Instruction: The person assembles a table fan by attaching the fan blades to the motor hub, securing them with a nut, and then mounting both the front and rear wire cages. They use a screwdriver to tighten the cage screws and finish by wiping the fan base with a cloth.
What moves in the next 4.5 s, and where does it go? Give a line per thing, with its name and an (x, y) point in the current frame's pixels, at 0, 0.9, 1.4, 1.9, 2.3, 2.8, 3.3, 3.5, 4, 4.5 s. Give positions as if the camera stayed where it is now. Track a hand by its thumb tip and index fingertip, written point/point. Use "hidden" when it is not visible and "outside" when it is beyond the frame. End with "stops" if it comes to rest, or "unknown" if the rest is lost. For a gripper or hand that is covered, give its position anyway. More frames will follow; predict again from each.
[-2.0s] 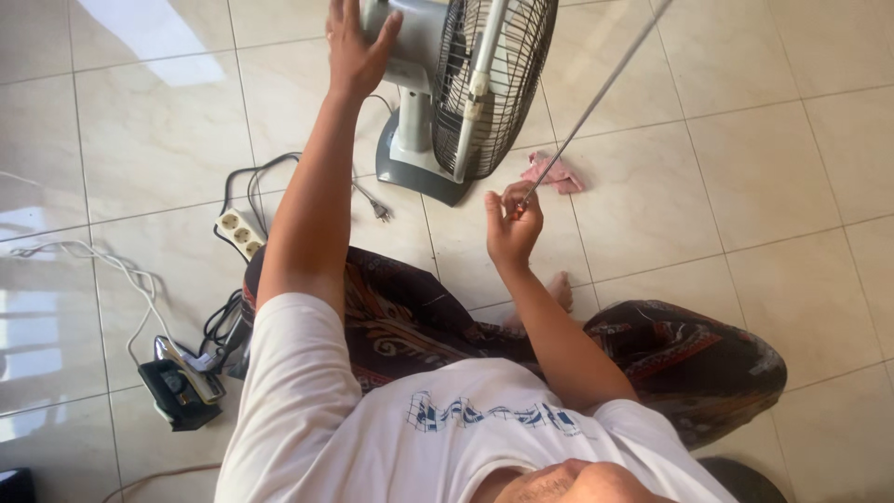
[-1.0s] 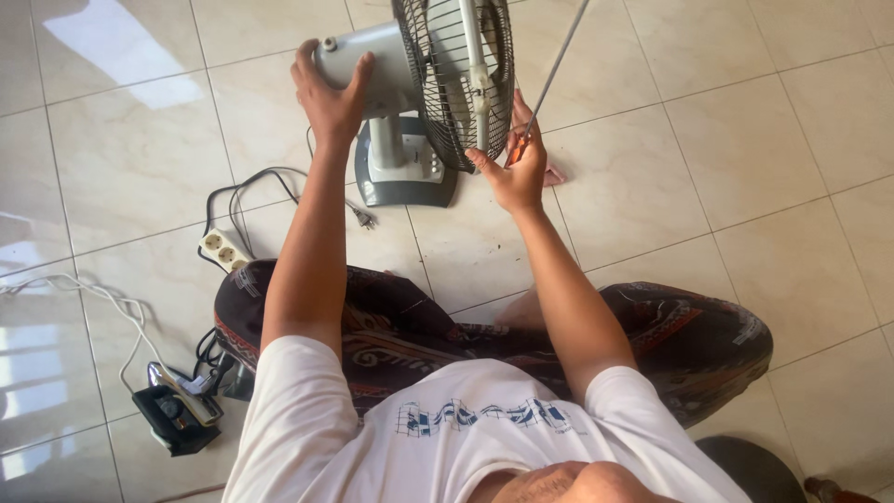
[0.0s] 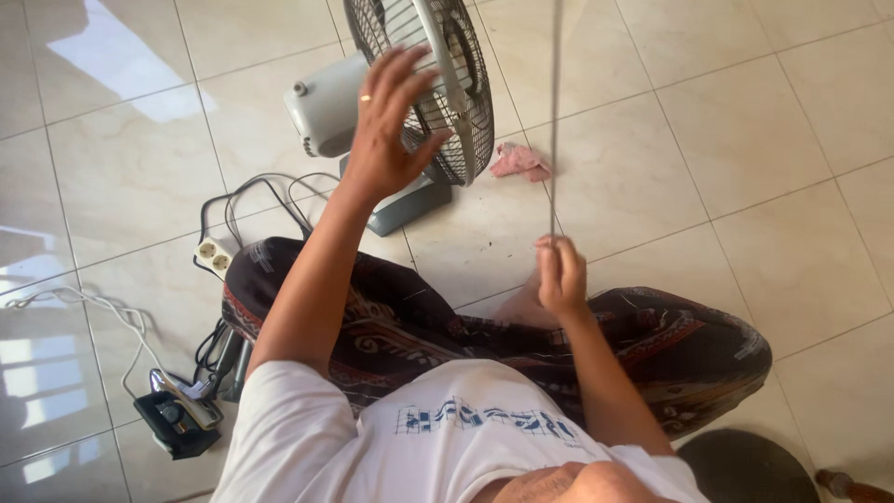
long screwdriver with orange handle: (553, 147) (499, 195) (503, 191) (502, 190) (502, 186) (505, 188) (504, 186) stops
left hand: (451, 133)/(435, 76) (464, 92)/(464, 74) (459, 85)/(459, 61) (455, 79)/(452, 49) (446, 56)/(441, 26) (440, 50)/(434, 15) (441, 47)/(434, 13) (438, 42)/(432, 5) stops
right hand: (547, 246)/(536, 247) (528, 271)/(520, 278) (533, 264)/(529, 261) (527, 271)/(526, 263) (531, 273)/(531, 262) (538, 269)/(540, 259) (535, 270)/(539, 258) (539, 269)/(544, 256) (543, 272)/(556, 262) (537, 274)/(545, 271)

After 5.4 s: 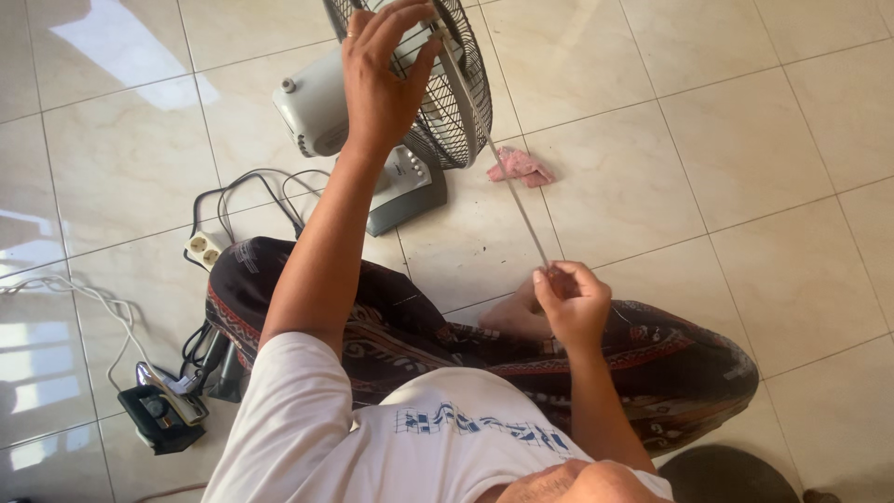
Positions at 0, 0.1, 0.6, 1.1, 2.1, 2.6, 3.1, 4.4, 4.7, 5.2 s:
grey table fan: (404, 102) (403, 103) (414, 100) (415, 99) (430, 104) (407, 91) stops
long screwdriver with orange handle: (507, 179) (510, 174) (513, 177) (512, 172) (524, 168) (515, 167) stops
left hand: (435, 41)/(429, 15) (434, 35)/(429, 14) (434, 29)/(428, 12) (437, 26)/(433, 4) (443, 28)/(441, 6) (439, 21)/outside (441, 20)/(433, 3) (440, 26)/outside (437, 27)/outside (440, 32)/(434, 3)
right hand: (543, 268)/(542, 268) (553, 270)/(556, 261) (554, 275)/(567, 268) (560, 273)/(576, 266) (592, 271)/(589, 265) (567, 268)/(565, 263) (563, 266)/(569, 264) (557, 266)/(570, 265) (556, 266)/(571, 266) (562, 267)/(561, 263)

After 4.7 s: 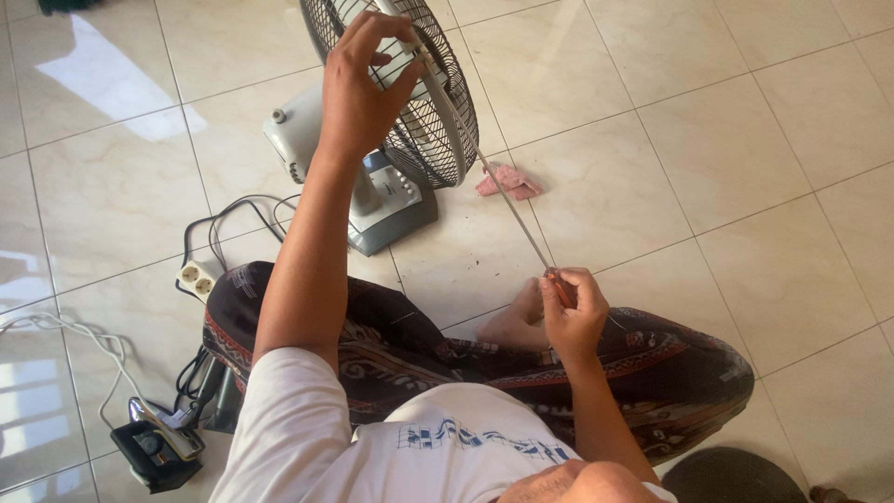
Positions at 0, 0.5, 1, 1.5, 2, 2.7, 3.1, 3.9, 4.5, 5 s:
grey table fan: (391, 120) (392, 122) (393, 124) (398, 124) (406, 132) (421, 136) (416, 139) (402, 129) stops
left hand: (416, 64)/(409, 28) (418, 68)/(411, 44) (419, 70)/(413, 46) (421, 66)/(415, 45) (423, 63)/(413, 36) (428, 72)/(422, 52) (426, 73)/(431, 43) (428, 73)/(422, 51) stops
right hand: (543, 277)/(558, 275) (550, 277)/(549, 274) (552, 280)/(557, 278) (557, 279)/(565, 274) (567, 273)/(580, 270) (571, 282)/(572, 281) (564, 288)/(578, 287) (564, 288)/(573, 280) (553, 282)/(557, 283) (549, 284)/(562, 282)

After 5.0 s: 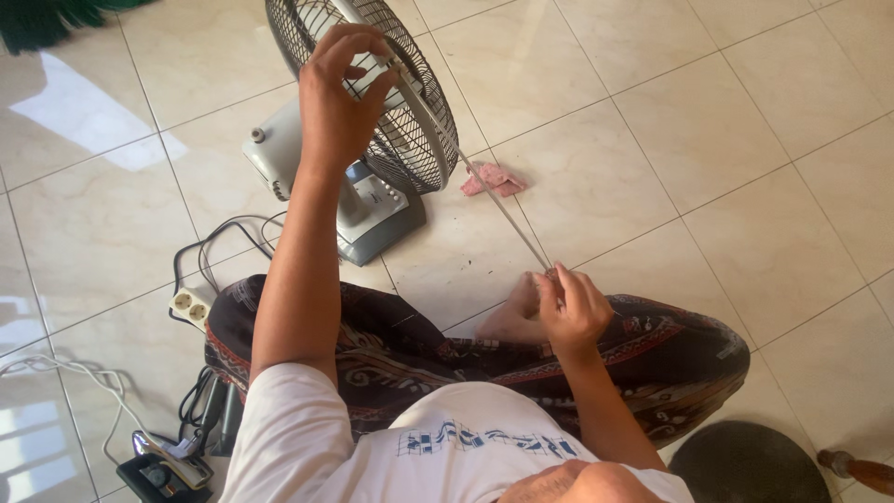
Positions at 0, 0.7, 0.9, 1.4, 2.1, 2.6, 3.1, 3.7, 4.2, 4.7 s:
right hand: (539, 271)/(552, 267) (550, 262)/(542, 274) (535, 277)/(540, 278) (530, 277)/(525, 282) (531, 280)/(543, 277) (531, 278)/(534, 274) (530, 278)/(529, 273) (530, 273)/(536, 268) (539, 269)/(526, 274) (542, 266)/(548, 259)

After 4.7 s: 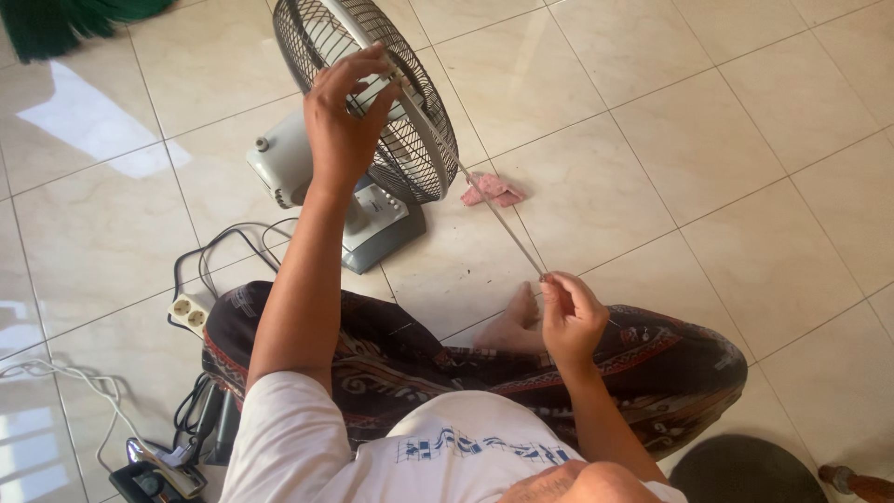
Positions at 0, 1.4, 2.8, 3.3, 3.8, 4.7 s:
right hand: (542, 278)/(549, 272) (531, 288)/(538, 272) (545, 275)/(549, 269) (528, 286)/(531, 281) (534, 285)/(517, 295) (535, 287)/(539, 281)

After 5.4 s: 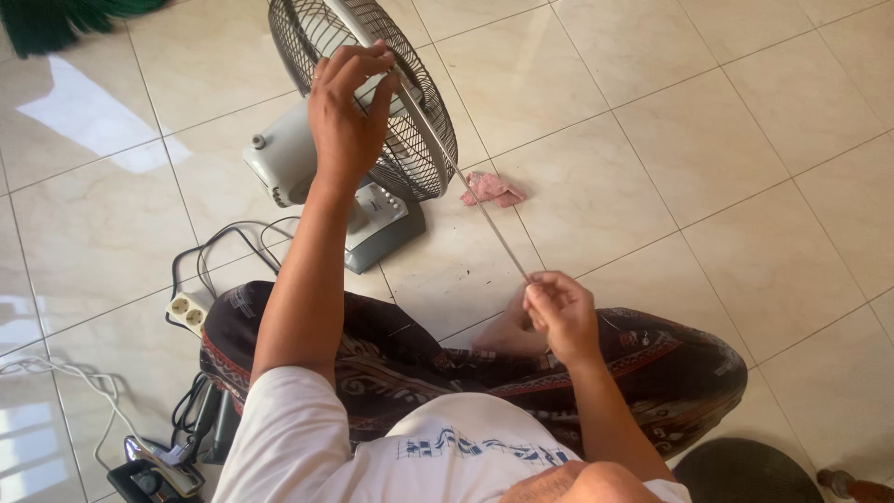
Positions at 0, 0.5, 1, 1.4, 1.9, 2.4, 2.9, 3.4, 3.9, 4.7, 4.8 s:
long screwdriver with orange handle: (474, 197) (468, 196) (474, 195) (485, 183) (465, 190) (461, 194) (471, 190) (465, 195) (465, 198) (463, 197) (471, 192)
right hand: (528, 290)/(527, 282) (523, 288)/(514, 279) (522, 275)/(525, 265) (543, 259)/(545, 251) (521, 279)/(509, 273) (511, 283)/(506, 272) (528, 271)/(531, 265) (517, 275)/(517, 272) (513, 279)/(505, 288) (512, 278)/(502, 288) (523, 271)/(524, 269)

